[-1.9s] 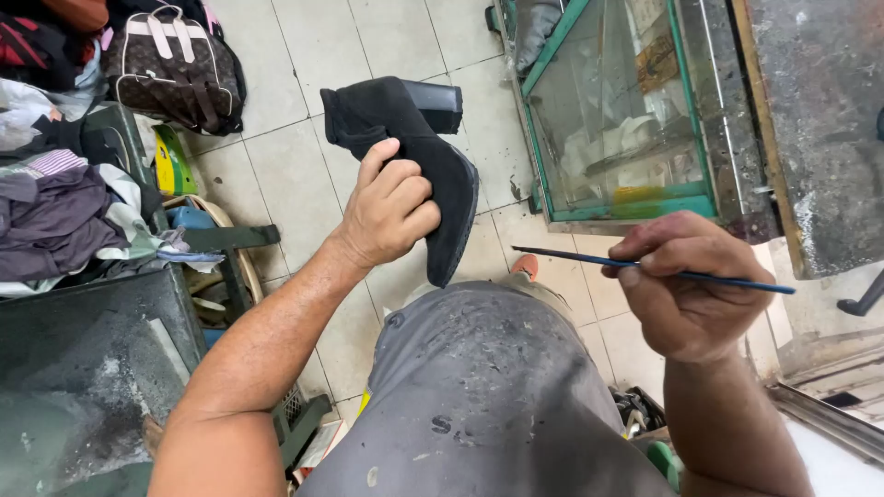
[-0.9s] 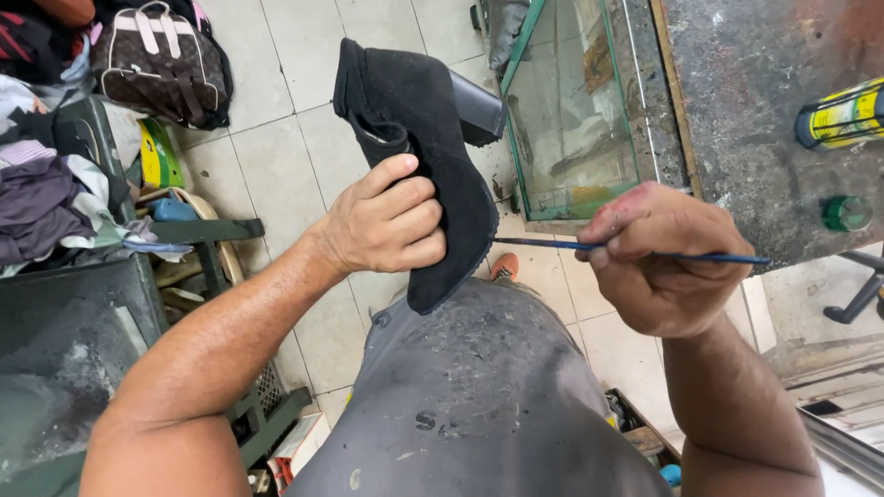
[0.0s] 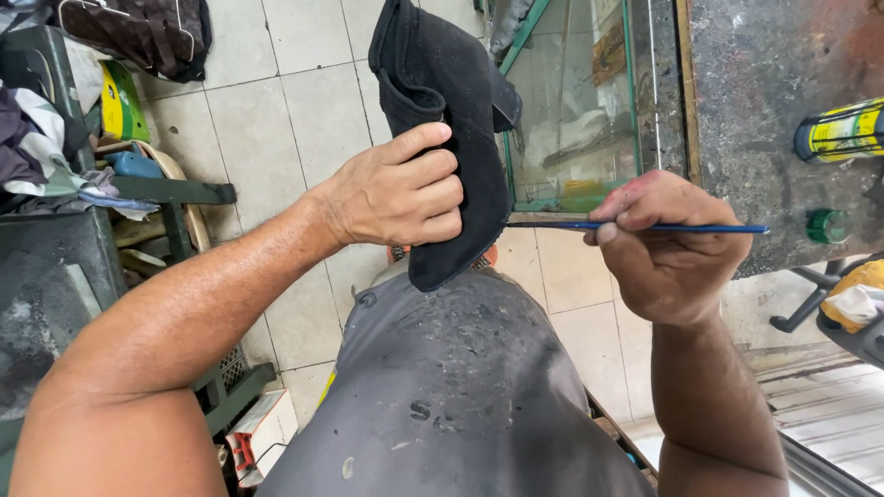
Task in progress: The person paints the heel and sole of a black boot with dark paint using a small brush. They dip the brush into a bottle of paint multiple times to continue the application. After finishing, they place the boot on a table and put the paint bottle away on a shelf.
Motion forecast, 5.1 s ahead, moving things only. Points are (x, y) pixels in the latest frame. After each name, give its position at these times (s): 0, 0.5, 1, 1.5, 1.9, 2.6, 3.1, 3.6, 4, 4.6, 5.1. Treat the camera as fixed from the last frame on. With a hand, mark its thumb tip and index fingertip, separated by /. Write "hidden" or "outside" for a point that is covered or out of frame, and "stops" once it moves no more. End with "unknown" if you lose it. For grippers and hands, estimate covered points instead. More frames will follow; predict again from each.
black suede heeled ankle boot: (459, 127) (446, 126) (427, 135) (411, 155) (403, 180) (431, 164) (474, 246) (486, 231) (493, 188) (446, 180) (442, 184)
thin blue paintbrush: (637, 226) (608, 268) (571, 297) (562, 288) (527, 304) outside outside outside (754, 263) (665, 266) (652, 275)
left hand: (457, 186)/(433, 211) (455, 178)/(433, 202) (436, 155)/(425, 197) (428, 177)/(424, 193) (405, 205)/(427, 197) (416, 167)/(430, 124) (461, 220)/(469, 186) (493, 200)/(456, 170) (515, 177)/(452, 137) (469, 178)/(404, 121) (466, 185)/(404, 121)
right hand: (605, 220)/(625, 223) (578, 261)/(595, 264) (540, 281)/(560, 293) (537, 276)/(554, 285) (500, 294)/(512, 327) outside outside outside (742, 265)/(783, 266) (636, 248)/(654, 262) (609, 257)/(623, 274)

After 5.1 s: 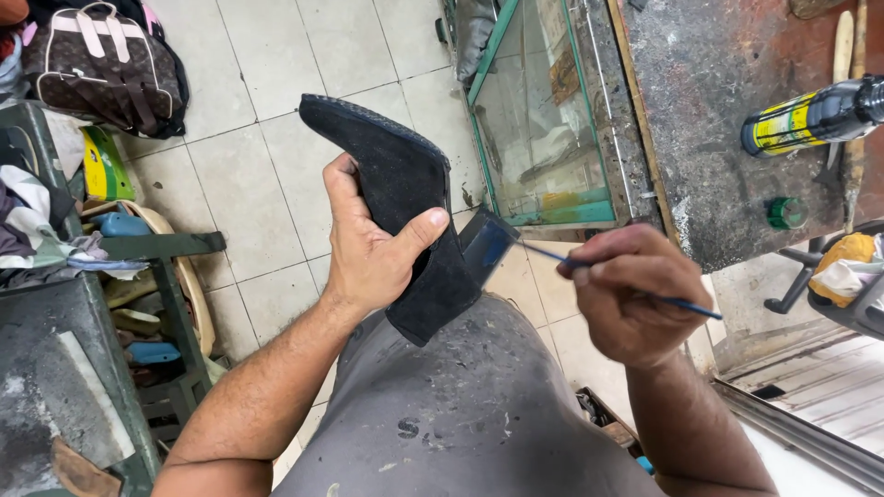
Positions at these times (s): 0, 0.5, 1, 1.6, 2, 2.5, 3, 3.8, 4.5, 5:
black suede heeled ankle boot: (414, 214) (416, 217) (410, 228) (401, 229) (400, 227) (400, 229) (397, 228) (386, 218) stops
thin blue paintbrush: (617, 279) (592, 295) (624, 279) (615, 299) (586, 324) (586, 312) (608, 279) (603, 258) (593, 266) (612, 254)
left hand: (437, 213)/(373, 160) (438, 219)/(376, 163) (430, 231)/(370, 173) (421, 232)/(361, 173) (422, 228)/(361, 171) (420, 227)/(363, 171) (416, 231)/(362, 173) (396, 205)/(352, 164) stops
right hand: (577, 267)/(590, 281) (567, 282)/(576, 293) (593, 271)/(608, 283) (577, 284)/(588, 298) (567, 311)/(568, 318) (566, 299)/(565, 309) (571, 271)/(588, 283) (572, 262)/(572, 277) (564, 273)/(568, 283) (588, 254)/(598, 269)

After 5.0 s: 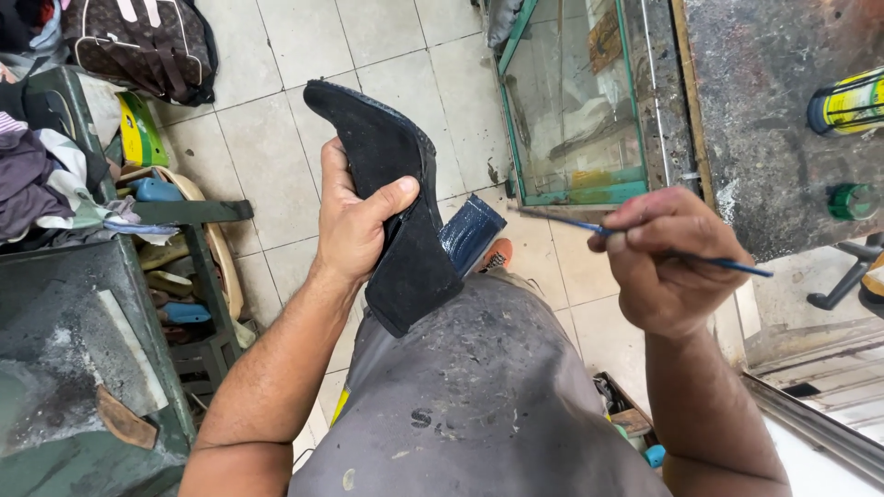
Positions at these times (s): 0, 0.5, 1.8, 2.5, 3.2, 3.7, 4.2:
black suede heeled ankle boot: (401, 200) (402, 203) (404, 211) (400, 214) (414, 211) (421, 234) (480, 193)
thin blue paintbrush: (642, 242) (623, 272) (581, 284) (590, 264) (475, 252) (478, 280) (648, 282)
left hand: (410, 185)/(371, 141) (417, 194)/(373, 140) (415, 184)/(383, 153) (403, 191)/(380, 163) (400, 165)/(400, 176) (412, 285)/(422, 194) (469, 245)/(443, 176)
right hand: (615, 241)/(625, 258) (603, 258)/(609, 268) (561, 270)/(567, 281) (573, 244)/(581, 258) (470, 259)/(448, 205) (476, 280)/(461, 218) (627, 287)/(653, 272)

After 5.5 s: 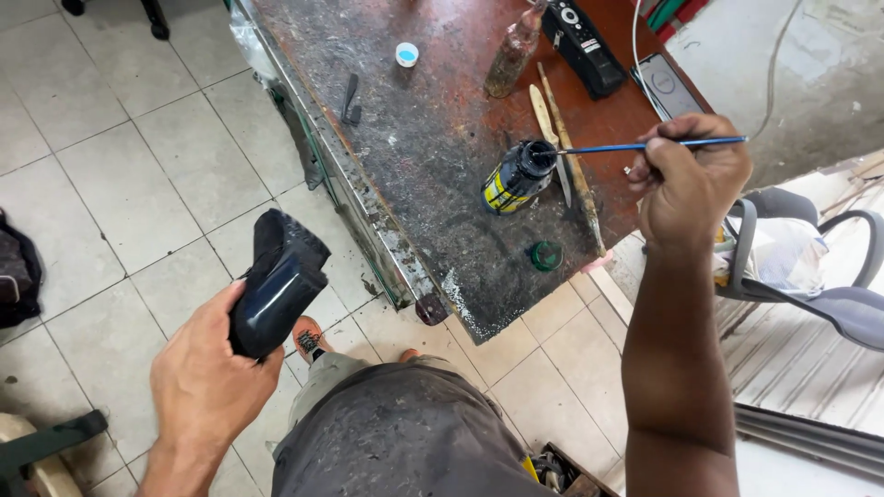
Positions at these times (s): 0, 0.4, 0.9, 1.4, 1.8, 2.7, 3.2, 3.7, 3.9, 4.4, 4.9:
black suede heeled ankle boot: (276, 283) (307, 280) (308, 306) (298, 314) (300, 312) (258, 328) (262, 322) (285, 326) (299, 329) (319, 363) (321, 365)
thin blue paintbrush: (646, 146) (551, 288) (456, 337) (423, 352) (429, 332) (444, 327) (447, 304) (437, 325) (422, 323) (433, 337) (433, 334)
left hand: (275, 347)/(237, 285) (297, 350)/(281, 292) (293, 381)/(284, 319) (290, 364)/(281, 320) (292, 373)/(280, 314) (333, 433)/(272, 339) (291, 390)/(281, 351) (293, 376)/(286, 358) (338, 387)/(288, 352) (336, 409)/(285, 359) (340, 410)/(284, 367)
right hand: (654, 142)/(663, 137) (542, 295)/(565, 288) (458, 328)/(468, 338) (411, 353)/(435, 356) (416, 335)/(429, 344) (429, 328)/(441, 341) (438, 305)/(445, 311) (417, 329)/(431, 334) (404, 335)/(414, 342) (417, 332)/(432, 339) (428, 324)/(435, 337)

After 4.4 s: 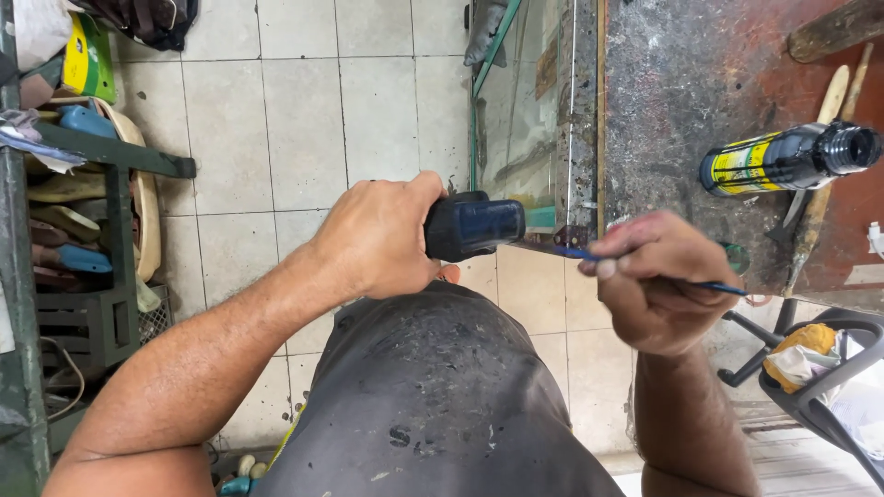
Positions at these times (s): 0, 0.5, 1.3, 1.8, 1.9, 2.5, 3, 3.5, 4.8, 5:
black suede heeled ankle boot: (463, 225) (468, 228) (469, 233) (457, 216) (457, 213) (406, 197) (276, 186) (261, 228) (424, 208) (446, 191)
thin blue paintbrush: (624, 266) (629, 264) (631, 264) (640, 280) (634, 279) (576, 286) (401, 287) (282, 310) outside outside
left hand: (458, 276)/(432, 203) (466, 278)/(431, 210) (458, 281)/(439, 212) (466, 273)/(421, 227) (467, 270)/(427, 219) (377, 235)/(383, 238) (265, 222)/(259, 223) (230, 254)/(242, 231) (415, 240)/(412, 173) (439, 221)/(435, 160)
right hand: (607, 252)/(622, 268) (626, 251)/(632, 268) (604, 264)/(610, 281) (618, 268)/(632, 287) (618, 262)/(630, 280) (562, 267)/(577, 280) (402, 267)/(406, 288) (277, 294)/(290, 314) outside outside

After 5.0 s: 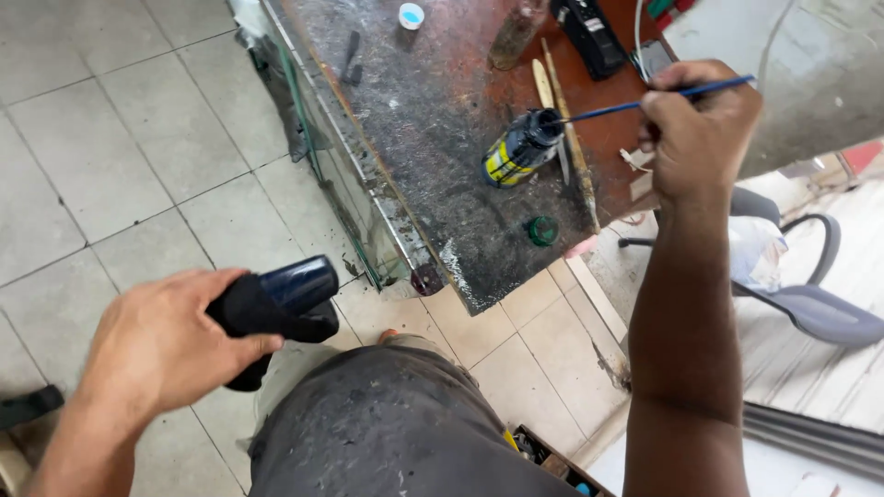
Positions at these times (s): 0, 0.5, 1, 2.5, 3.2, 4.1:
black suede heeled ankle boot: (272, 311) (291, 321) (317, 347) stops
thin blue paintbrush: (649, 102) (531, 249) (496, 281) (475, 281) stops
left hand: (276, 342)/(251, 289) (286, 340)/(283, 286) (311, 350)/(296, 316) (306, 348)/(284, 318) (306, 348)/(289, 317) (308, 345)/(292, 314)
right hand: (649, 103)/(652, 89) (514, 253)/(529, 254) (471, 278)/(485, 286) (441, 289)/(456, 296) (459, 275)/(460, 287) (454, 273)/(452, 288)

